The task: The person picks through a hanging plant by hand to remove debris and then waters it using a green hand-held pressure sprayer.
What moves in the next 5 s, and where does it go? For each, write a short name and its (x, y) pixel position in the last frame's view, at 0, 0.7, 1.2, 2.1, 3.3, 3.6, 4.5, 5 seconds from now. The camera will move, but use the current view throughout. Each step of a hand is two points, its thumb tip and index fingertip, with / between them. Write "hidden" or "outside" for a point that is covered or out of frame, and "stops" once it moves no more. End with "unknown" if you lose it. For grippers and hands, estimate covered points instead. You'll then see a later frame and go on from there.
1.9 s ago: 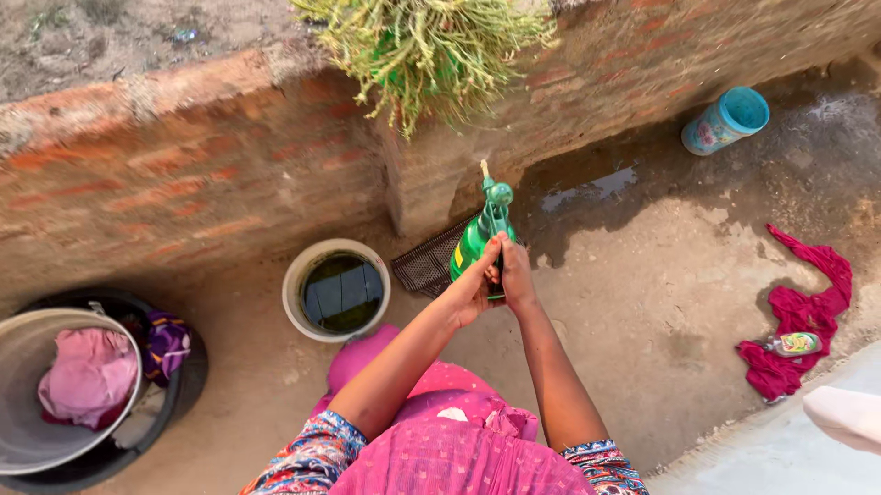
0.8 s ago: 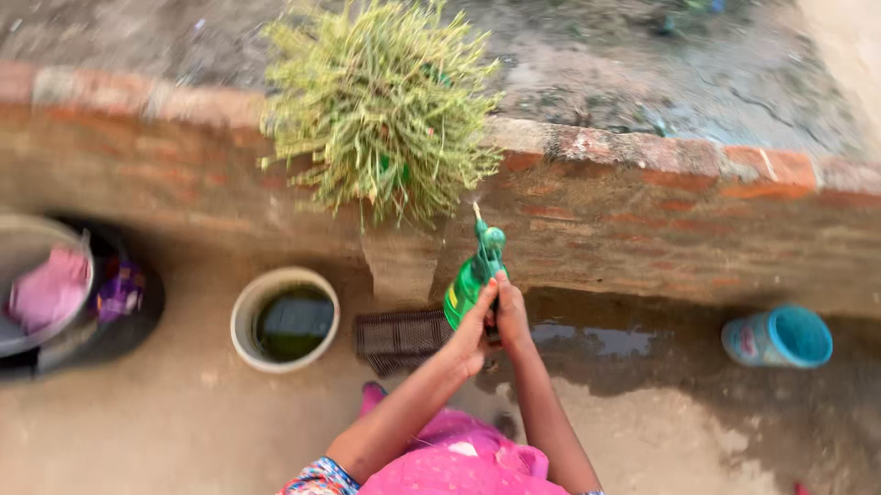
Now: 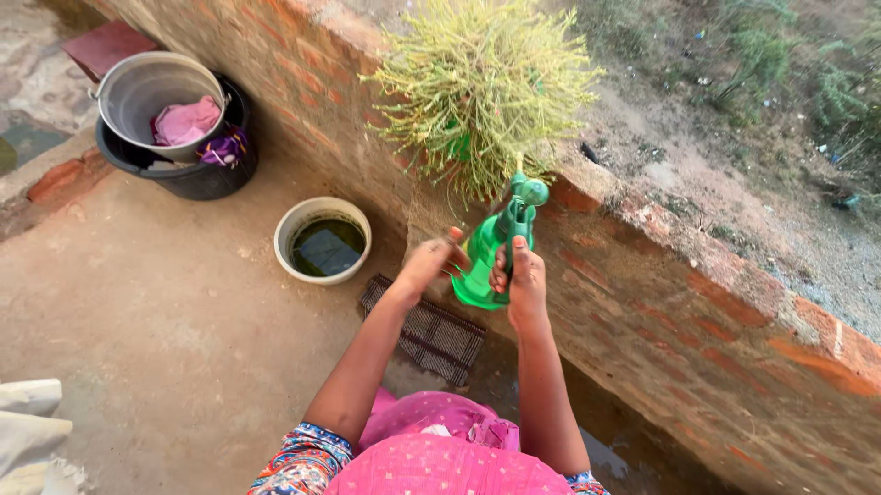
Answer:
green pressure sprayer bottle: (498, 247) (474, 227) (472, 216) (481, 218) (493, 241) (476, 231) (452, 230) (461, 240)
left hand: (453, 236)/(465, 258) (445, 219)/(455, 223) (443, 221)/(453, 216) (460, 235)/(459, 216) (469, 253)/(469, 235) (454, 245)/(454, 227) (429, 240)/(434, 230) (428, 232)/(448, 236)
right hand: (523, 240)/(502, 267) (504, 210)/(481, 240) (502, 202)/(481, 233) (513, 205)/(488, 228) (533, 227)/(504, 254) (513, 214)/(490, 242) (479, 209)/(463, 240) (491, 223)/(470, 251)

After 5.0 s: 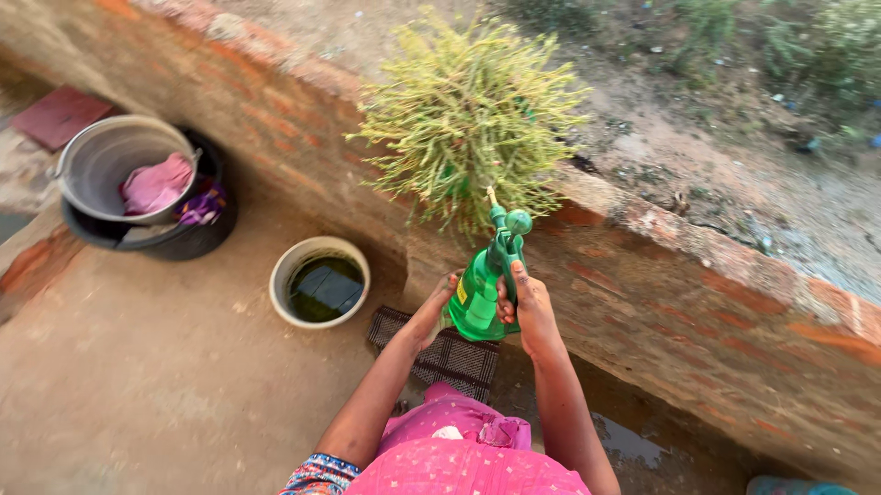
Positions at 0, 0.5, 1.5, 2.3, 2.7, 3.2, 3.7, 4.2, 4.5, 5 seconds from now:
green pressure sprayer bottle: (487, 281) (507, 283) (484, 260) (443, 279) (449, 282) (449, 285) (478, 282) (490, 289) stops
left hand: (451, 277)/(467, 272) (472, 278)/(488, 276) (463, 243)/(458, 239) (413, 275)/(447, 280) (419, 275)/(450, 281) (427, 278)/(457, 288) (450, 271)/(473, 278) (466, 278)/(485, 289) stops
right hand: (520, 263)/(502, 295) (548, 271)/(527, 299) (508, 239)/(490, 265) (462, 260)/(452, 289) (474, 265)/(461, 294) (472, 267)/(462, 298) (519, 268)/(501, 297) (528, 269)/(511, 296) stops

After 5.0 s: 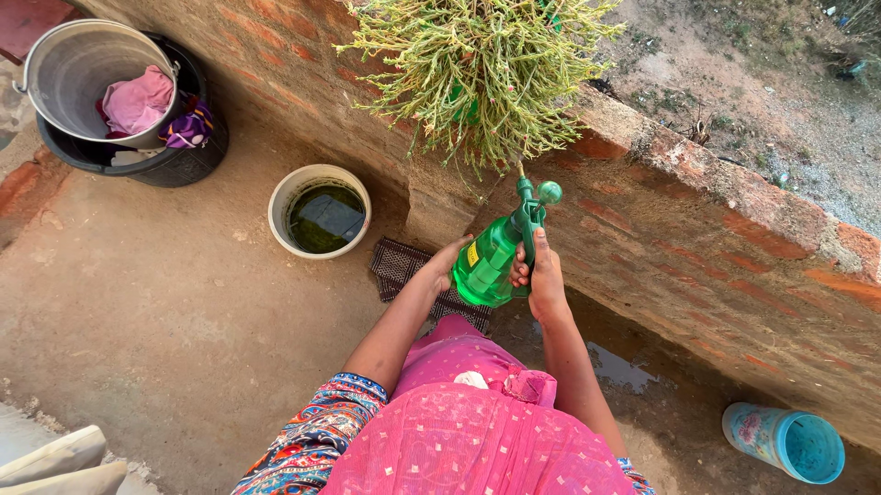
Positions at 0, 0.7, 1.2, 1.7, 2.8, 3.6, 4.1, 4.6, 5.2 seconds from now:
green pressure sprayer bottle: (497, 250) (483, 259) (522, 243) (554, 225) (640, 140) (642, 107) (647, 86) (647, 88) (658, 77)
left hand: (472, 235)/(492, 248) (462, 241)/(486, 261) (486, 227)/(493, 232) (512, 219)/(522, 220) (643, 184)/(605, 115) (662, 140)/(611, 94) (656, 126)/(598, 80) (657, 128)/(596, 83) (652, 120)/(602, 80)
right hand: (543, 231)/(522, 259) (517, 237)/(504, 267) (572, 233)/(539, 251) (606, 211)/(575, 238) (702, 97)/(668, 147) (679, 61)/(665, 108) (716, 22)/(683, 73) (703, 14)/(683, 67) outside/(704, 52)

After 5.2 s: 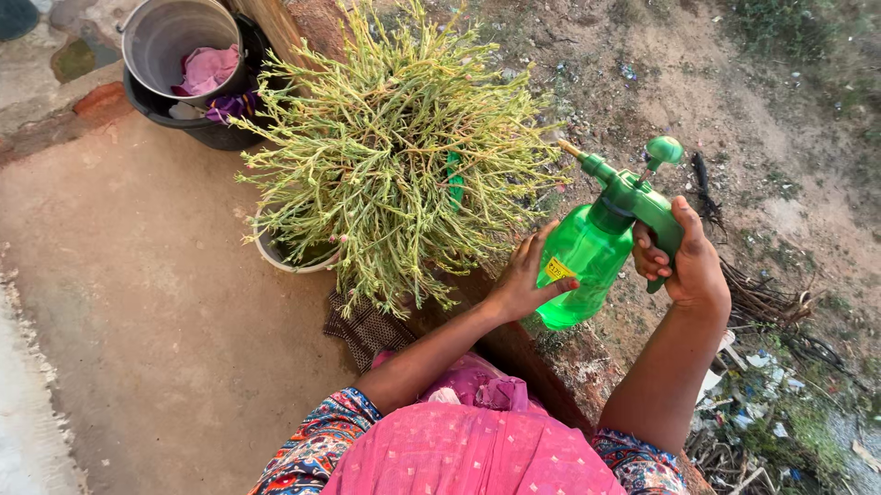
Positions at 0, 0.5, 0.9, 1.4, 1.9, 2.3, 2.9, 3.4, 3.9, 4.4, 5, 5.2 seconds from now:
green pressure sprayer bottle: (595, 247) (614, 254) (612, 260) (627, 262) (630, 258) (626, 255) (563, 273) (476, 295) (371, 322) (315, 338) (295, 271) (277, 237)
left hand: (576, 289)/(552, 221) (582, 305)/(566, 235) (577, 300)/(565, 237) (607, 321)/(591, 241) (595, 328)/(584, 240) (611, 326)/(581, 241) (552, 345)/(548, 252) (451, 349)/(449, 282) (337, 312)/(390, 305) (300, 317)/(346, 304) (289, 277)/(316, 306) (275, 263)/(307, 282)
right hand: (681, 199)/(649, 247) (711, 212)/(681, 261) (708, 222)/(678, 265) (693, 229)/(659, 262) (706, 235)/(666, 270) (693, 225)/(653, 261) (623, 252)/(585, 284) (513, 290)/(482, 297) (378, 321)/(362, 331) (313, 342)/(293, 370) (298, 265)/(283, 280) (286, 237)/(273, 255)

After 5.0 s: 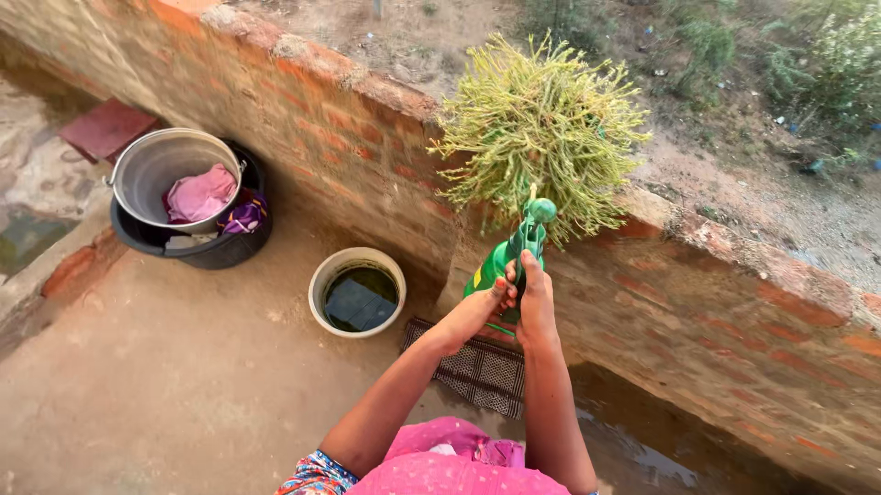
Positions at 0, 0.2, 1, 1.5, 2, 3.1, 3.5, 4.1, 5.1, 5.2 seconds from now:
green pressure sprayer bottle: (505, 269) (474, 252) (472, 234) (521, 268) (531, 283) (509, 278) (487, 261) (467, 261) (434, 188) (437, 180)
left hand: (497, 280)/(516, 299) (488, 271)/(503, 282) (484, 264)/(486, 280) (497, 278)/(500, 278) (508, 278)/(507, 272) (478, 270)/(497, 282) (455, 263)/(467, 268) (437, 256)/(447, 258) (418, 180)/(433, 187) (420, 175)/(433, 184)
right hand: (531, 250)/(512, 276) (504, 237)/(486, 263) (501, 227)/(481, 251) (553, 240)/(525, 263) (563, 253)/(538, 273) (541, 248)/(518, 266) (514, 232)/(493, 256) (500, 232)/(474, 248) (453, 152)/(437, 167) (453, 145)/(437, 158)

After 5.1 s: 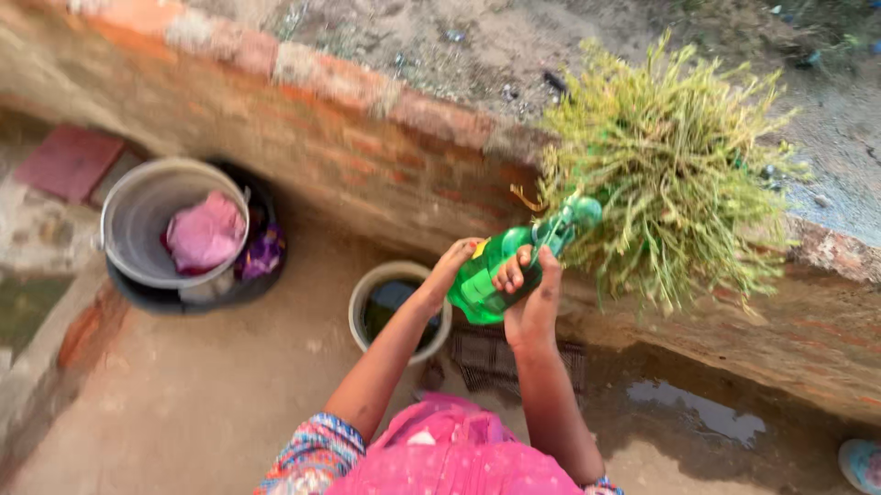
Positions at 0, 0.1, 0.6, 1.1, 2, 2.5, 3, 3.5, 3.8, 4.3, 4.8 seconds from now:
green pressure sprayer bottle: (507, 265) (508, 251) (480, 222) (446, 205) (461, 162) (476, 129) (478, 119) (482, 109) (477, 95) (484, 104) (461, 100)
left hand: (473, 241)/(486, 240) (472, 231)/(483, 233) (456, 204)/(471, 210) (434, 192)/(453, 200) (466, 147)/(482, 166) (454, 135)/(490, 108) (448, 153)/(494, 104) (468, 136)/(513, 88) (466, 121)/(499, 72) (472, 127)/(512, 92) (438, 125)/(493, 88)
right hand: (547, 244)/(527, 262) (544, 232)/(523, 248) (505, 195)/(483, 206) (463, 184)/(443, 188) (473, 133)/(454, 132) (507, 108)/(487, 109) (506, 92)/(490, 94) (524, 84)/(501, 88) (502, 59)/(481, 68) (510, 62)/(493, 68) (476, 78)/(461, 80)

